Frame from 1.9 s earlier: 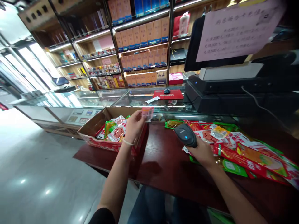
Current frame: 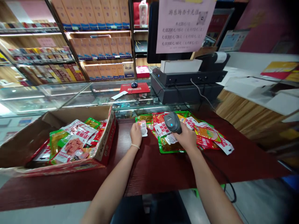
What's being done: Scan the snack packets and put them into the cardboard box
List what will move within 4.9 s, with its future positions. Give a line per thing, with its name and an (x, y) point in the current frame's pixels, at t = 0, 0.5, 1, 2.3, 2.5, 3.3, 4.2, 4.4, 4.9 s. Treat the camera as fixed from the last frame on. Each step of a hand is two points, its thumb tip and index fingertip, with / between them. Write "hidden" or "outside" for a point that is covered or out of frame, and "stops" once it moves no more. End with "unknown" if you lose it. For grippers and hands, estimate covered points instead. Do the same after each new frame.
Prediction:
black handheld barcode scanner: (172, 123) (156, 134) (155, 135) (158, 124) (174, 117) (198, 115) (154, 133) (154, 134) (155, 131)
small pink snack packet: (143, 128) (139, 121) (139, 121) hidden hidden hidden hidden hidden hidden
small yellow snack packet: (189, 124) (189, 124) (189, 124) (189, 124) (188, 121) (184, 115) (131, 119) (131, 119) (134, 119)
left hand: (138, 123)/(142, 127) (136, 122)/(134, 121) (137, 122)/(134, 122) (118, 124)/(121, 119) (146, 121)/(148, 118) (178, 121)/(178, 113) (134, 123)/(132, 121) stops
right hand: (173, 130)/(177, 124) (162, 140)/(160, 127) (161, 142)/(158, 133) (161, 132)/(163, 124) (175, 127)/(179, 121) (196, 123)/(201, 122) (158, 141)/(158, 129) (158, 142)/(157, 133) (159, 138)/(159, 131)

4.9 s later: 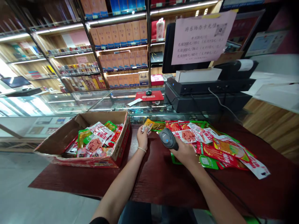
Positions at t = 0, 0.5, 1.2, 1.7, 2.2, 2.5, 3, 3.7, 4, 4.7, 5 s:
black handheld barcode scanner: (168, 139) (159, 140) (175, 129) (224, 126) (223, 125) (212, 123) (164, 141) (166, 139) (166, 137) (167, 133) (194, 126)
small yellow snack packet: (148, 126) (117, 124) hidden hidden hidden hidden hidden hidden hidden hidden hidden
small orange and white snack packet: hidden hidden hidden hidden (203, 128) (175, 123) (149, 130) (148, 130) (134, 119) hidden hidden
left hand: (148, 127)/(146, 126) (116, 129)/(117, 121) (140, 130)/(143, 124) (194, 129)/(200, 127) (201, 130)/(203, 128) (177, 123)/(176, 122) (149, 128)/(150, 128) (147, 126)/(148, 127) (132, 117)/(133, 113) (125, 125)/(126, 119) (167, 129)/(168, 126)
right hand: (172, 147)/(172, 140) (160, 148)/(162, 138) (177, 137)/(180, 131) (219, 132)/(224, 134) (218, 132)/(223, 133) (207, 132)/(214, 132) (169, 149)/(170, 136) (171, 147)/(171, 139) (169, 145)/(170, 138) (169, 140)/(172, 134) (192, 134)/(198, 131)

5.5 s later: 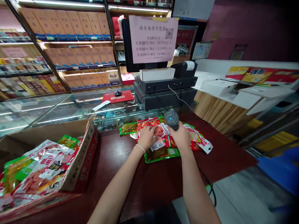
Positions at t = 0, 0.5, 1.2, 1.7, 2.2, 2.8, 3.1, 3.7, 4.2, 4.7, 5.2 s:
black handheld barcode scanner: (171, 119) (157, 124) (142, 137) (141, 139) (143, 134) (138, 132) (139, 130) (157, 123) (164, 121) (158, 124) (150, 129)
white and red snack packet with meat picture: (158, 131) (127, 125) (124, 135) (128, 134) (122, 128) (50, 152) (33, 168) stops
red snack packet: (143, 125) (143, 125) (143, 125) (143, 125) (143, 125) (143, 125) (143, 125) (143, 125) (143, 128) (133, 132) (121, 129)
left hand: (157, 138)/(156, 127) (127, 132)/(124, 124) (123, 138)/(123, 136) (125, 139)/(127, 137) (119, 135)/(120, 131) (31, 159)/(28, 146) (58, 148)/(62, 139) (139, 132)/(139, 127) (151, 139)/(149, 130) (130, 135)/(130, 132) (115, 133)/(116, 130)
right hand: (169, 127)/(174, 126) (157, 132)/(161, 128) (144, 144)/(146, 131) (145, 146)/(145, 138) (144, 143)/(147, 136) (137, 142)/(142, 133) (138, 140)/(144, 131) (157, 131)/(161, 127) (162, 129)/(166, 126) (157, 131)/(162, 128) (149, 138)/(154, 127)

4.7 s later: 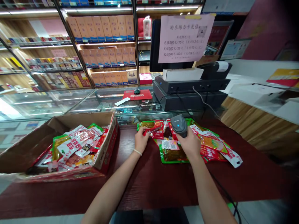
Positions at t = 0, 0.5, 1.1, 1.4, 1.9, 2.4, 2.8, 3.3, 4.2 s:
black handheld barcode scanner: (179, 125) (170, 129) (161, 134) (161, 134) (165, 130) (150, 133) (158, 129) (219, 134) (241, 142)
red snack packet: (152, 129) (139, 125) (142, 125) (143, 125) (135, 117) (89, 139) (83, 147) stops
orange snack packet with red edges: (212, 142) (212, 142) (212, 142) (212, 142) (212, 142) (212, 142) (212, 142) (212, 142) (197, 128)
left hand: (148, 132)/(148, 129) (135, 128)/(135, 125) (137, 128)/(137, 125) (137, 128)/(137, 125) (129, 122)/(128, 118) (86, 142)/(84, 132) (115, 139)/(119, 132) (190, 145)/(194, 139) (193, 134)/(196, 130)
right hand: (177, 132)/(182, 130) (168, 137)/(174, 128) (161, 142)/(165, 135) (161, 142)/(166, 135) (163, 138)/(168, 131) (151, 141)/(155, 132) (160, 138)/(163, 129) (217, 145)/(224, 141) (235, 150)/(243, 149)

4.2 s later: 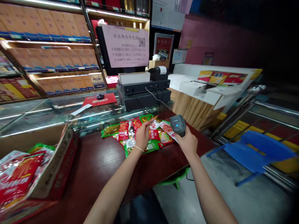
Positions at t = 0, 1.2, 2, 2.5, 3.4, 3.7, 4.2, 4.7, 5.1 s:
black handheld barcode scanner: (178, 124) (119, 145) (114, 135) (86, 145) (159, 124) (161, 123) (135, 120) (125, 140) (123, 145)
orange snack packet with red edges: (150, 121) (101, 133) (82, 126) (23, 163) (11, 171) stops
red snack packet: (154, 134) (154, 134) (154, 134) (154, 134) (154, 134) (151, 130) (107, 132) (100, 129) (102, 130)
left hand: (148, 127)/(150, 123) (97, 136)/(98, 131) (70, 134)/(71, 129) (4, 175)/(4, 158) (147, 138)/(147, 130) (151, 138)/(150, 129) (102, 130)/(109, 129) (101, 133)/(99, 131) (100, 133)/(100, 132)
right hand: (175, 132)/(180, 129) (125, 149)/(123, 141) (118, 142)/(119, 135) (91, 152)/(93, 143) (160, 131)/(163, 126) (161, 130)/(164, 126) (137, 128)/(140, 122) (131, 144)/(127, 132) (129, 148)/(126, 142)

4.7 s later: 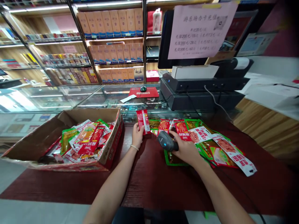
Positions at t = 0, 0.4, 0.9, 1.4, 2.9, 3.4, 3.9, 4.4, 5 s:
black handheld barcode scanner: (167, 141) (165, 145) (165, 140) (154, 133) (193, 128) (166, 140) (167, 140) (166, 135) (154, 138)
red snack packet: (143, 121) (144, 122) (145, 117) (99, 115) (97, 137) (97, 137) (97, 137) (97, 137) hidden
small orange and clear snack packet: hidden hidden hidden hidden (173, 140) (150, 129) (149, 129) (151, 123) (87, 140)
left hand: (144, 126)/(142, 123) (144, 126)/(143, 123) (145, 125)/(143, 120) (98, 129)/(95, 118) (170, 142)/(172, 140) (151, 130)/(151, 127) (151, 130)/(151, 127) (150, 125)/(147, 121) (93, 137)/(96, 129)
right hand: (173, 147)/(171, 133) (170, 151)/(168, 143) (171, 146)/(168, 138) (157, 139)/(158, 131) (193, 136)/(197, 132) (171, 148)/(171, 135) (172, 148)/(171, 139) (171, 143)/(171, 134) (161, 145)/(158, 135)

